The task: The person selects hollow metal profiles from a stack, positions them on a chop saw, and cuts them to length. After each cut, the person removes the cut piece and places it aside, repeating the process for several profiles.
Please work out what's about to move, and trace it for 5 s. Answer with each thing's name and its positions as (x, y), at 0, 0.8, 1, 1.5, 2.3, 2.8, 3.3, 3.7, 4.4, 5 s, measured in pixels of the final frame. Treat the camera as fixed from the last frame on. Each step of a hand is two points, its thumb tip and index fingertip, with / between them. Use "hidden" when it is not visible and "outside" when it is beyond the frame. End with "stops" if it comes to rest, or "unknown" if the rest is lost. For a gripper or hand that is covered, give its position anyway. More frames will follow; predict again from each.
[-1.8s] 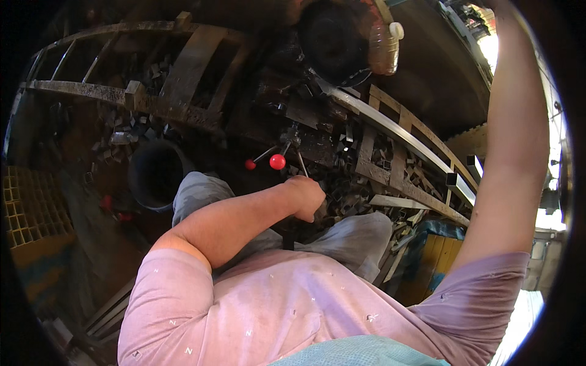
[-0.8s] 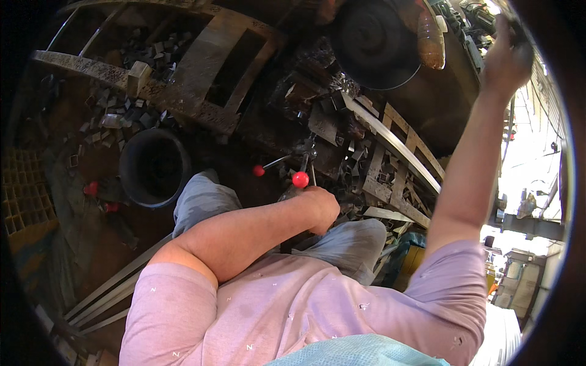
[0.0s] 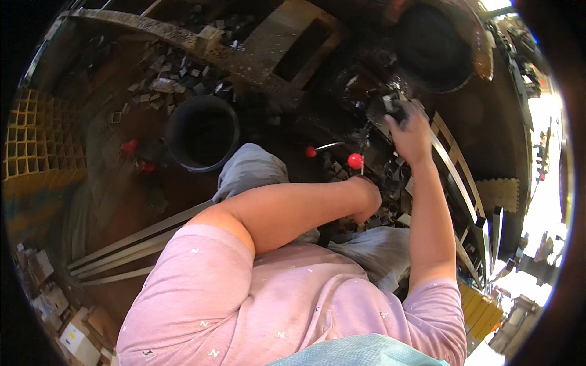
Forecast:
long square steel tube: (452, 172) (452, 172) (452, 172) (452, 172) (452, 172) (452, 172) (452, 172) (452, 172) (452, 172) (475, 187)
vise handwheel with red knobs: (355, 148) (339, 146) (352, 149) (348, 170) (364, 168) (361, 151) (353, 142) (344, 139) (346, 142) (353, 144)
small metal offcut: (390, 102) (204, 90) (197, 92) hidden hidden hidden hidden hidden hidden hidden
left hand: (355, 220)/(356, 209) (364, 214)/(374, 202) (362, 221)/(372, 209) (356, 169)/(364, 161) (352, 153)/(351, 146) (343, 152)/(339, 145) (302, 138)/(292, 124) (302, 144)/(290, 131) (351, 179)/(335, 173) (322, 200)/(315, 179)
right hand: (388, 117)/(400, 103) (201, 112)/(211, 92) (346, 145)/(343, 134) (423, 253)/(419, 250) (422, 219)/(422, 214) (333, 158)/(340, 165) (339, 160)/(350, 165) (333, 173)/(352, 160) (442, 165)/(431, 165) (447, 153)/(442, 156)

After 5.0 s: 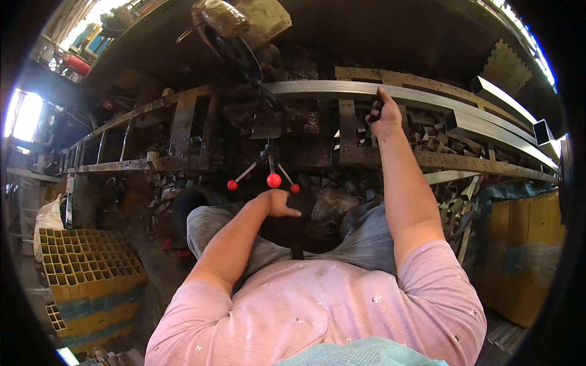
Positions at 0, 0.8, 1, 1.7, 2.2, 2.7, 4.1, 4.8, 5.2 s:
long square steel tube: (389, 92) (378, 111) (375, 111) (358, 112) (326, 94) (320, 93) (369, 93) (384, 101) (368, 101)
left hand: (298, 218)/(290, 203) (294, 118)/(302, 99) (252, 122)/(260, 99) (162, 135)/(169, 117) (186, 116)/(186, 102) (189, 114)/(195, 100) (157, 111)/(158, 103) (173, 114)/(175, 102) (194, 113)/(200, 97)
right hand: (380, 87)/(379, 96) (356, 106)/(332, 115) (403, 101)/(373, 98) (394, 96)/(380, 101) (382, 82)/(376, 88) (371, 85)/(369, 89) (335, 81)/(358, 80) (356, 85)/(376, 91) (380, 85)/(400, 98)

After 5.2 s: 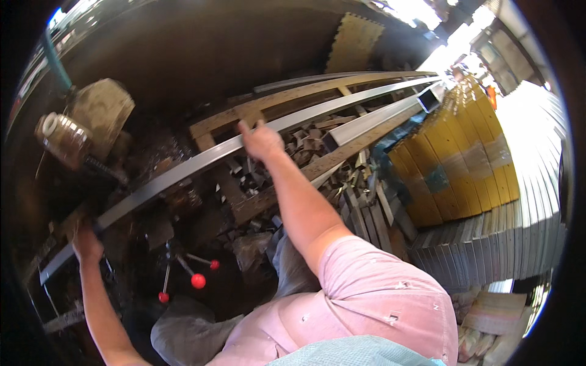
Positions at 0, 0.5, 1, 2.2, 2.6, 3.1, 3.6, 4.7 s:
long square steel tube: (233, 145) (212, 157) (160, 183) (121, 209) (117, 210) (114, 214) (123, 211) (157, 185)
left hand: (86, 238)/(82, 217) (63, 260)/(59, 247) (97, 233)/(93, 216) (70, 249)/(67, 241) (61, 257)/(58, 248) (55, 261)/(52, 254) (62, 267)/(55, 259) (234, 250)/(220, 249)
right hand: (240, 124)/(262, 124) (221, 135)/(244, 124) (259, 122)/(262, 112) (263, 115)/(276, 108) (256, 117)/(271, 112) (238, 128)/(252, 120) (223, 141)/(247, 126) (198, 149)/(222, 138)

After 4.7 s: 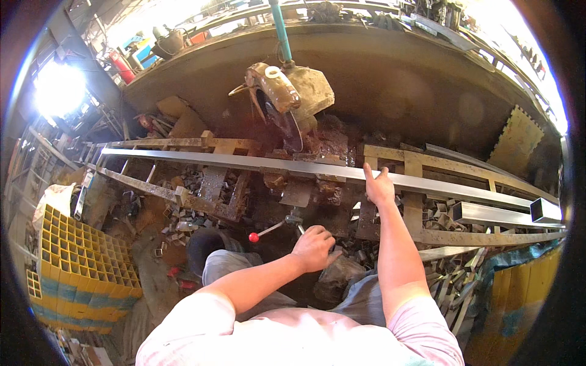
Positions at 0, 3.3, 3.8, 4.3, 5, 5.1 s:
long square steel tube: (316, 169) (253, 167) stops
orange chop saw head with teal handle: (277, 101) hidden hidden hidden (309, 119) (309, 120)
left hand: (337, 251)/(328, 242) (298, 239)/(286, 227) (296, 240)/(284, 223) stops

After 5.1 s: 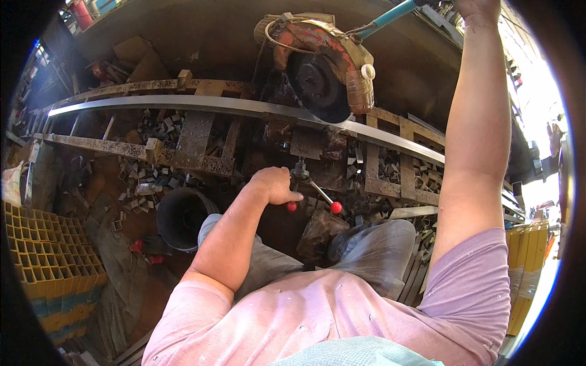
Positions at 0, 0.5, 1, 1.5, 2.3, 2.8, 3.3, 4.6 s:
orange chop saw head with teal handle: (324, 70) (325, 72) (326, 74) (328, 76) stops

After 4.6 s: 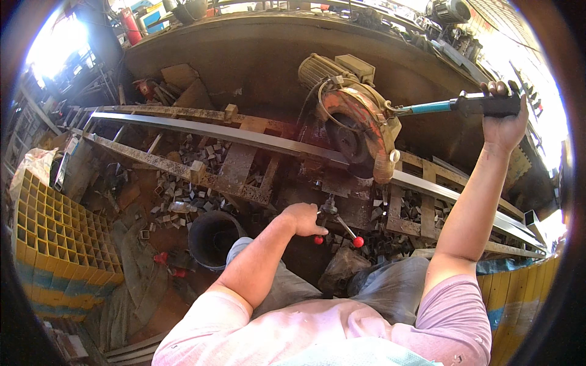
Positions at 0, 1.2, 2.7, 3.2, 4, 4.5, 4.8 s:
orange chop saw head with teal handle: (358, 126) (359, 127) (373, 98) (340, 101) stops
vise handwheel with red knobs: (329, 213) (329, 212) (338, 216) (335, 211) (323, 210) (316, 213) (321, 213)
left hand: (325, 234)/(309, 214) (325, 233)/(308, 213) (335, 241)/(325, 232) (333, 234)/(320, 226) (298, 223)/(292, 218) (328, 235)/(326, 237) (350, 253)/(342, 253)
right hand: (520, 96)/(506, 81) (522, 102)/(510, 88) outside (382, 141)/(385, 138) (327, 230)/(330, 225) (327, 236)/(333, 228) (323, 243)/(321, 214)

